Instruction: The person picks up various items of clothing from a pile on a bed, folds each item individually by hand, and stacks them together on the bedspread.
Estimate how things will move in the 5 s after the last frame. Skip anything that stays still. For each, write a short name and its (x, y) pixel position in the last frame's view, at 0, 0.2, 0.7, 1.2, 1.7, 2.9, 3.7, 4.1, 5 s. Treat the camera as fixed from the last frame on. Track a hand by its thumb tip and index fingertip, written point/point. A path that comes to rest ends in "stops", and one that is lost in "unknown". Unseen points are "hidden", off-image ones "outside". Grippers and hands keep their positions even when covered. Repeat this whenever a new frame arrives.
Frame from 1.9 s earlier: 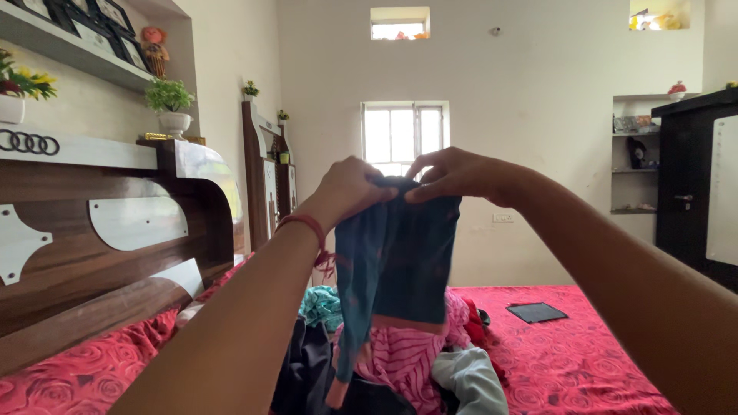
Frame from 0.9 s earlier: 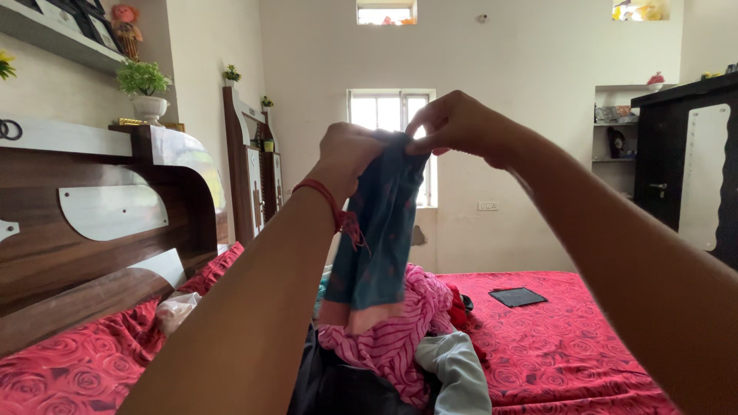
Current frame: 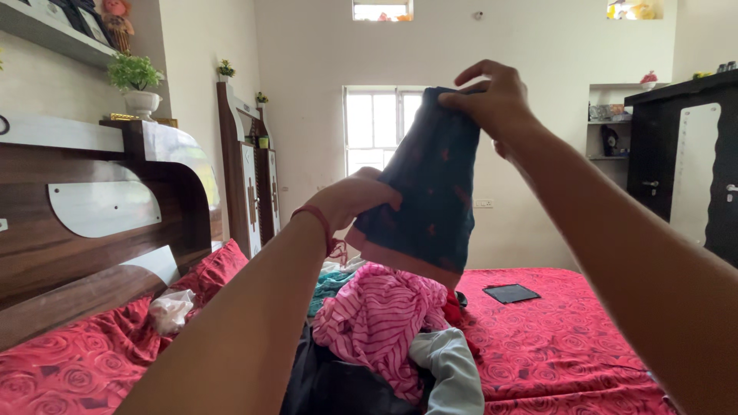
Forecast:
teal shorts with pink cuffs: (424, 190) (429, 189) (445, 202) (437, 197) (419, 180) (422, 149) (471, 181) (539, 229) outside
left hand: (397, 201)/(394, 191) (398, 184)/(401, 188) (437, 164)/(412, 147) (420, 144)/(430, 160) (392, 132)/(397, 136) (384, 125)/(390, 128) (450, 175)/(461, 174) (525, 210)/(530, 216) outside
right hand: (441, 104)/(457, 86) (452, 101)/(470, 85) (441, 106)/(453, 95) (446, 114)/(445, 123) (437, 143)/(424, 144) (445, 120)/(440, 122) (485, 141)/(467, 167) (537, 213)/(536, 220) outside

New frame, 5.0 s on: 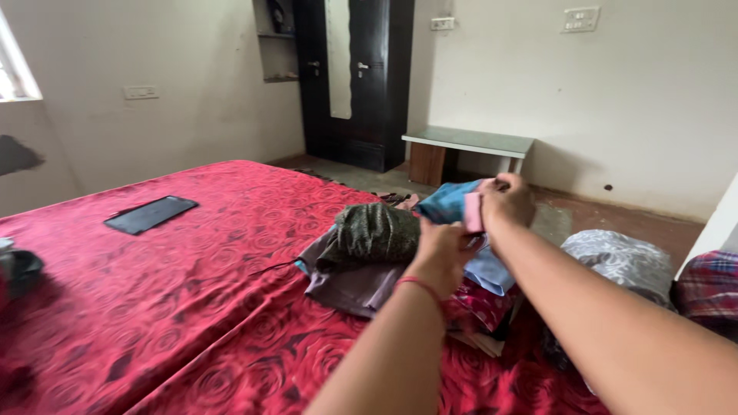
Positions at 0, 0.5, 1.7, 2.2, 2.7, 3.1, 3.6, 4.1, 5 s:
teal shorts with pink cuffs: (452, 205) (472, 229) (440, 229) hidden hidden hidden hidden hidden hidden
left hand: (460, 230)/(435, 214) (476, 252)/(459, 225) outside outside outside outside unknown
right hand: (484, 185)/(497, 180) (479, 249)/(488, 231) (181, 319)/(188, 288) outside outside outside unknown

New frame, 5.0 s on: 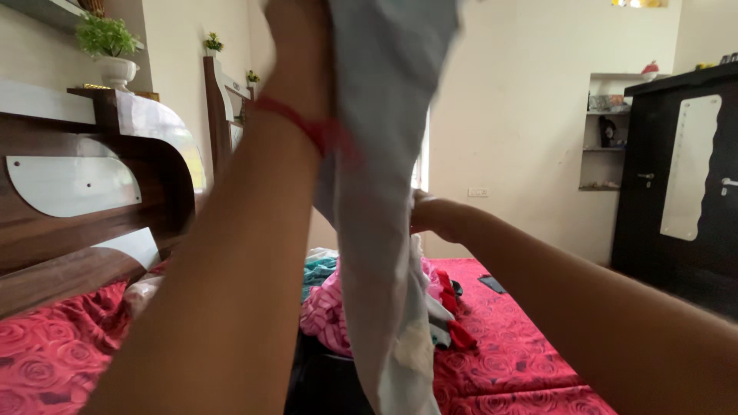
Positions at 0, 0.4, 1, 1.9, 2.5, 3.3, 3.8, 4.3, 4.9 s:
light blue ripped jeans: (378, 219) (324, 227) (359, 227) (434, 230) (442, 251) (485, 265) (461, 272) (380, 287) (425, 272)
left hand: (339, 39)/(344, 27) (338, 60)/(343, 51) (335, 98)/(342, 93) (326, 197)/(330, 201) (374, 146)/(375, 155) (392, 201)/(400, 218) (402, 168)/(397, 168) (346, 153)/(334, 153) (334, 205)/(305, 202)
right hand: (389, 214)/(383, 202) (392, 241)/(368, 232) (394, 141)/(378, 140) (473, 67)/(464, 60) (463, 87)/(470, 102) (482, 107)/(495, 123) (460, 132)/(459, 135) (462, 234)/(462, 227) (499, 120)/(488, 118)

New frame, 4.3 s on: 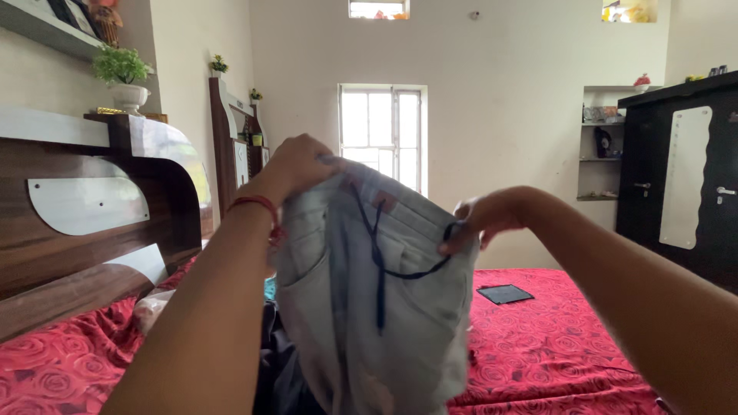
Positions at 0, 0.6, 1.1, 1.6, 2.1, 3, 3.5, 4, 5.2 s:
light blue ripped jeans: (375, 294) (418, 279) (438, 271) (432, 276) (455, 277) (428, 267) (344, 261) (358, 266) (391, 280)
left hand: (341, 166)/(330, 166) (330, 216)/(303, 213) (370, 206)/(371, 203) (387, 183)/(386, 178) (430, 182)/(431, 178) (356, 139)/(354, 138) (313, 114)/(310, 114) (350, 133)/(350, 133) (397, 160)/(393, 145)
right hand: (452, 242)/(453, 235) (485, 134)/(474, 132) (471, 113)/(458, 104) (471, 132)/(478, 120) (486, 124)/(487, 107) (469, 117)/(477, 122) (415, 118)/(400, 115) (371, 206)/(377, 180) (411, 154)/(404, 151)

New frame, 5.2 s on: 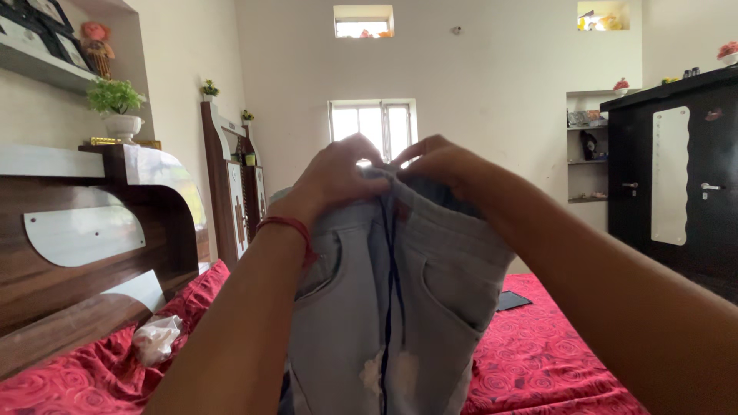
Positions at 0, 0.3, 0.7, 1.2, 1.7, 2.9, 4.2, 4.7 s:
light blue ripped jeans: (386, 300) (392, 303) (371, 293) (396, 254) (451, 230) (364, 234) (380, 269) (385, 254)
left hand: (385, 182)/(380, 168) (383, 188)/(378, 178) (364, 161)/(345, 159) (349, 171)/(326, 132) (335, 218)/(338, 211) (235, 88)/(203, 87) (364, 99)/(375, 118) (374, 106)/(355, 53)
right hand: (399, 175)/(392, 172) (393, 179)/(389, 172) (404, 216)/(402, 200) (443, 103)/(461, 88) (465, 40)/(481, 28) (453, 75)/(470, 51) (380, 131)/(388, 112) (388, 110)/(406, 78)

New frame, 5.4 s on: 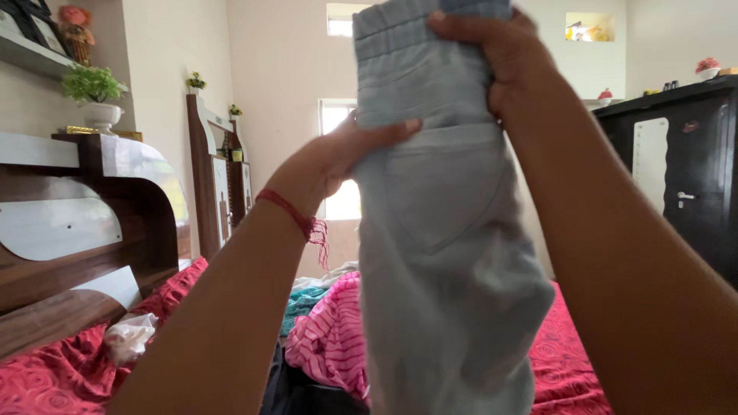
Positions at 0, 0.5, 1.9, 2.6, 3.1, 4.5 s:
light blue ripped jeans: (444, 231) (458, 218) (399, 220) (450, 229) (380, 262) (402, 273)
left hand: (417, 124)/(391, 101) (401, 194)/(396, 185) (357, 149)/(367, 172) (383, 72)/(391, 87) (382, 118)/(376, 127) (379, 114)/(392, 137)
right hand: (438, 24)/(448, 9) outside (549, 24)/(553, 35) (445, 50)/(445, 46) (389, 132)/(385, 91) (405, 156)/(397, 131)

